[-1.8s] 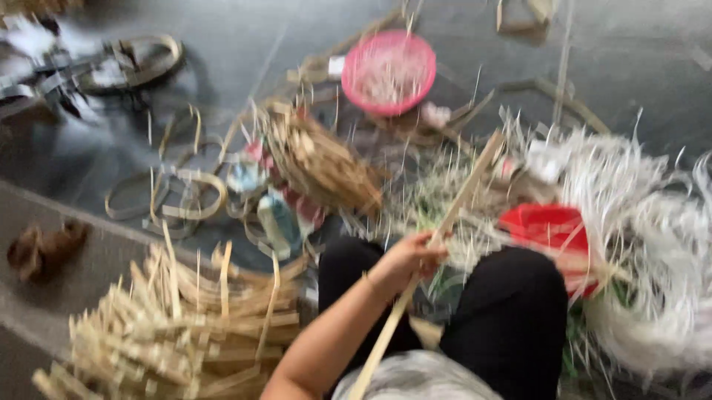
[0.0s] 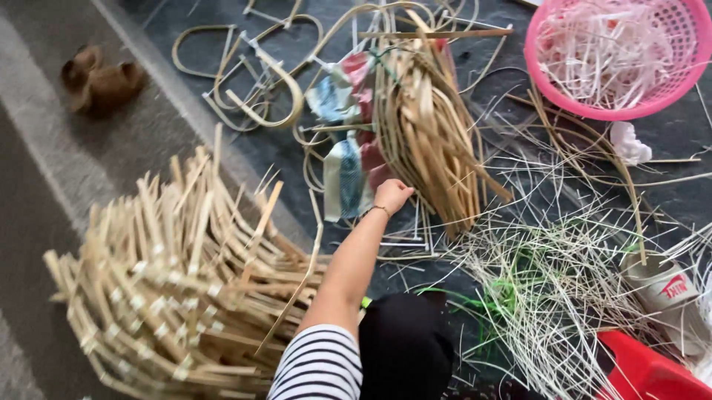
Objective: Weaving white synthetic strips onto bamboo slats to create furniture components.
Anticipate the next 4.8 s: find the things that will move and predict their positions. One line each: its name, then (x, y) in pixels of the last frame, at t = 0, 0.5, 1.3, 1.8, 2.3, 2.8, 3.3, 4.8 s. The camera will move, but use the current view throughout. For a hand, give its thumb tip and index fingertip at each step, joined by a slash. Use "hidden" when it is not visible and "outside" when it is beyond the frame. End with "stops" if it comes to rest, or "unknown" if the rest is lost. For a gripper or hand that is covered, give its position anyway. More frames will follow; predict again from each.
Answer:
flat bamboo slat: hidden (399, 170) (428, 336) (530, 366) outside outside outside outside
left hand: (413, 189)/(406, 191) (411, 180)/(406, 177) (353, 324)/(401, 326) (455, 339)/(451, 337) outside (476, 398)/(472, 379) outside outside

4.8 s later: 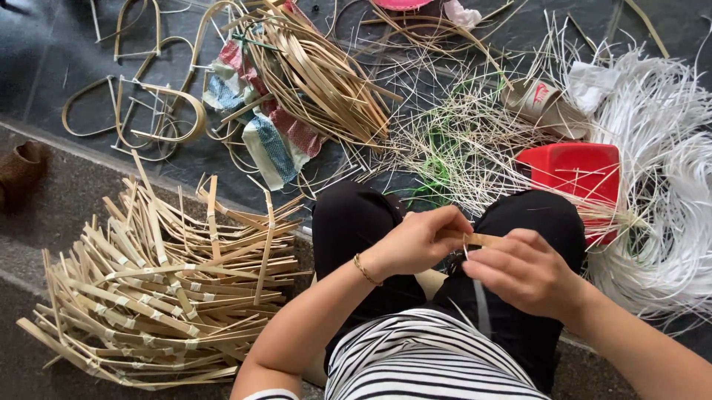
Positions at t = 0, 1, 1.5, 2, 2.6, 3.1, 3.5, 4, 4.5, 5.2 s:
short white synthetic strip: (474, 272) (469, 273) (467, 239) (488, 269) (471, 245) (471, 229) (469, 257) (459, 239) (465, 255) (471, 234)
left hand: (464, 242)/(466, 233) (462, 244)/(467, 228) (462, 253)/(469, 240) (461, 247)/(466, 228) (467, 245)/(475, 234) (466, 261)/(477, 241) (467, 245)/(471, 235) (448, 255)/(452, 233) (456, 240)/(459, 228) (465, 257)/(467, 235)
right hand: (479, 273)/(468, 267) (473, 275)/(467, 272) (483, 212)/(490, 219) (480, 257)/(481, 248) (480, 271)/(470, 264) (475, 214)/(480, 221) (479, 272)/(465, 267) (433, 207)/(437, 208) (463, 272)/(452, 267) (484, 206)/(482, 212)

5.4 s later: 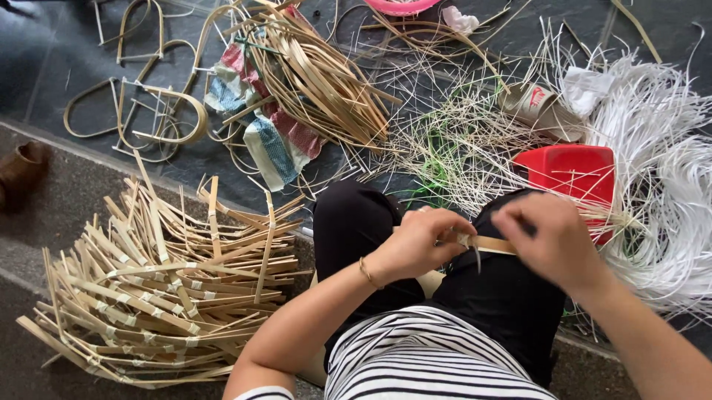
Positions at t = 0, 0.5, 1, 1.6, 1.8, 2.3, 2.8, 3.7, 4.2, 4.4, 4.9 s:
flat bamboo slat: (472, 241) (470, 238) (462, 238) (464, 244) (464, 245) (460, 245) (468, 227) (487, 209) (510, 220) (511, 205) (477, 197)
short white synthetic strip: (473, 244) (486, 245) (471, 238) (477, 240) (477, 241) (473, 238) (482, 229) (499, 211) (525, 227) (507, 221) (477, 197)
left hand: (463, 250)/(473, 234) (471, 249)/(477, 237) (478, 253)/(464, 227) (480, 258)/(464, 230) (481, 258)/(464, 231) (480, 256)/(459, 228) (475, 226)/(455, 204) (491, 221)/(500, 213) (504, 242)/(505, 209) (491, 223)/(503, 198) (470, 205)/(468, 191)
right hand: (495, 220)/(500, 218) (489, 248)/(487, 243) (482, 236)/(479, 219) (479, 233)/(477, 226) (475, 236)/(476, 232) (473, 235)/(474, 230) (473, 248)/(469, 240) (512, 213)/(513, 211) (547, 232)/(543, 232) (528, 243)/(512, 244) (493, 210)/(496, 199)

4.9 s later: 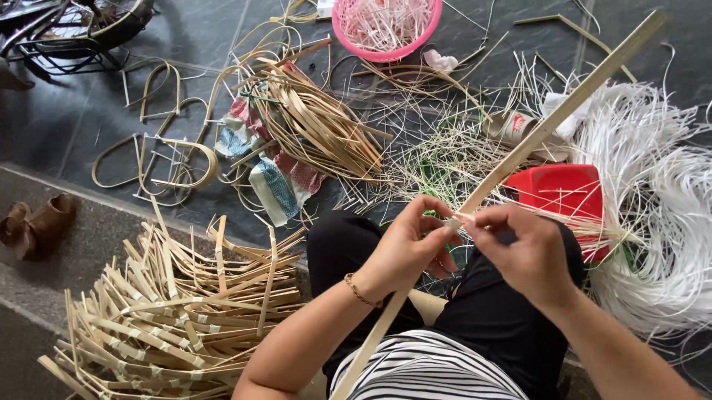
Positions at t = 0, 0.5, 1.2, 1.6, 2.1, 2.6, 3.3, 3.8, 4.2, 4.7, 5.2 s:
flat bamboo slat: (457, 220) (454, 222) (452, 225) (456, 227) (461, 231) (462, 247) (459, 234) (458, 234) (458, 234) (458, 234) (463, 245)
short white synthetic strip: (457, 220) (454, 227) (451, 228) (452, 229) (460, 233) (462, 247) (458, 235) (458, 235) (461, 234) (459, 234) (461, 249)
left hand: (452, 228)/(450, 215) (454, 229)/(451, 220) (446, 232)/(447, 226) (446, 233)/(449, 230) (451, 239)/(458, 231) (457, 248)/(466, 240) (455, 237)/(463, 229) (452, 238)/(463, 229) (452, 239)/(464, 231) (450, 240)/(461, 234) (449, 253)/(459, 252)
right hand: (473, 231)/(475, 221) (458, 243)/(464, 235) (456, 235)/(457, 221) (456, 236)/(460, 228) (473, 238)/(469, 213) (485, 215)/(486, 208) (474, 240)/(464, 228) (468, 239)/(471, 227) (463, 253)/(461, 244) (467, 252)/(459, 241) (477, 249)/(472, 238)

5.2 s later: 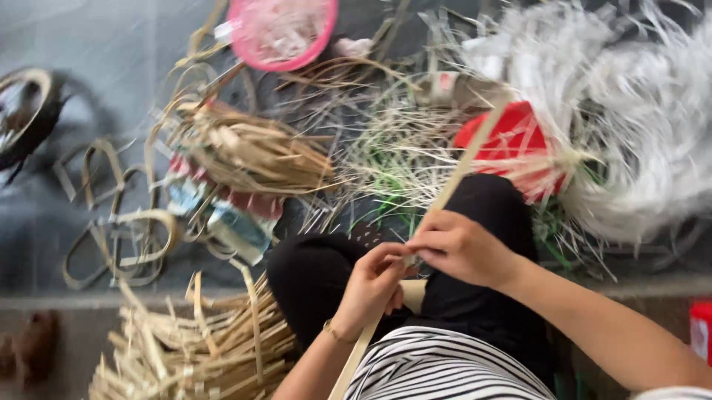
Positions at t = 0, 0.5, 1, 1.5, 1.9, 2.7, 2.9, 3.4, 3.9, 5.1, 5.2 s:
flat bamboo slat: (409, 251) (381, 243) (354, 237) (350, 243) (348, 245) (346, 249) (342, 250) (347, 232) (375, 209) (351, 270) (337, 259)
long white synthetic strip: hidden hidden hidden hidden hidden hidden (501, 171) (504, 121) hidden (505, 162) (479, 180)
left hand: (402, 263)/(412, 256) (382, 244)/(385, 240) (362, 245)/(358, 241) (363, 242)/(367, 239) (361, 243)/(365, 240) (358, 247)/(364, 244) (354, 249)/(360, 246) (364, 230)/(366, 224) (401, 207)/(405, 204) (379, 272)/(385, 275) (365, 272)/(372, 276)
right hand: (421, 252)/(411, 244) (491, 213)/(492, 208) (503, 160)/(505, 159) (507, 143)/(507, 147) (499, 145)/(501, 138) (504, 168)/(503, 164) (500, 172)/(501, 170) (501, 132)/(501, 129) (435, 160)/(446, 149) (646, 64)/(630, 70) (663, 57)/(650, 55)

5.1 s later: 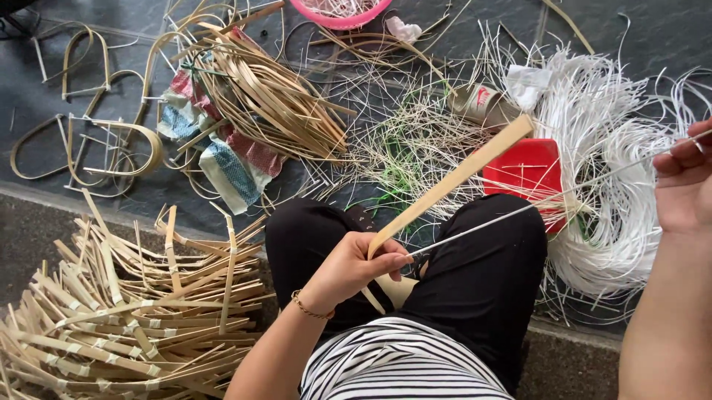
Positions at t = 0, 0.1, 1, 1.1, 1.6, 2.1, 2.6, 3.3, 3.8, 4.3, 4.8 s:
flat bamboo slat: (374, 247) (363, 230) (255, 245) (253, 243) (379, 199) (441, 193) (400, 193) (396, 224) (402, 228) (402, 234) (409, 242)
long white synthetic strip: (556, 196) (521, 204) (499, 201) (499, 200) (531, 192) (573, 182) (453, 216) (421, 285) (424, 215) (398, 237) (387, 260)
left hand: (404, 259)/(407, 264) (389, 254)/(392, 260) (265, 229)/(275, 230) (263, 225)/(273, 227) (401, 210)/(408, 210) (448, 188)/(461, 186) (402, 203)/(405, 191) (392, 235)/(394, 221) (395, 239)/(397, 224) (395, 243)/(399, 229) (402, 253)/(399, 235)
right hand: outside/(698, 154) outside outside outside (486, 213)/(478, 208) (612, 143)/(613, 146) (462, 200)/(460, 203) (405, 252)/(399, 243) (396, 220)/(399, 216) (414, 234)/(409, 227) (403, 215)/(405, 218)

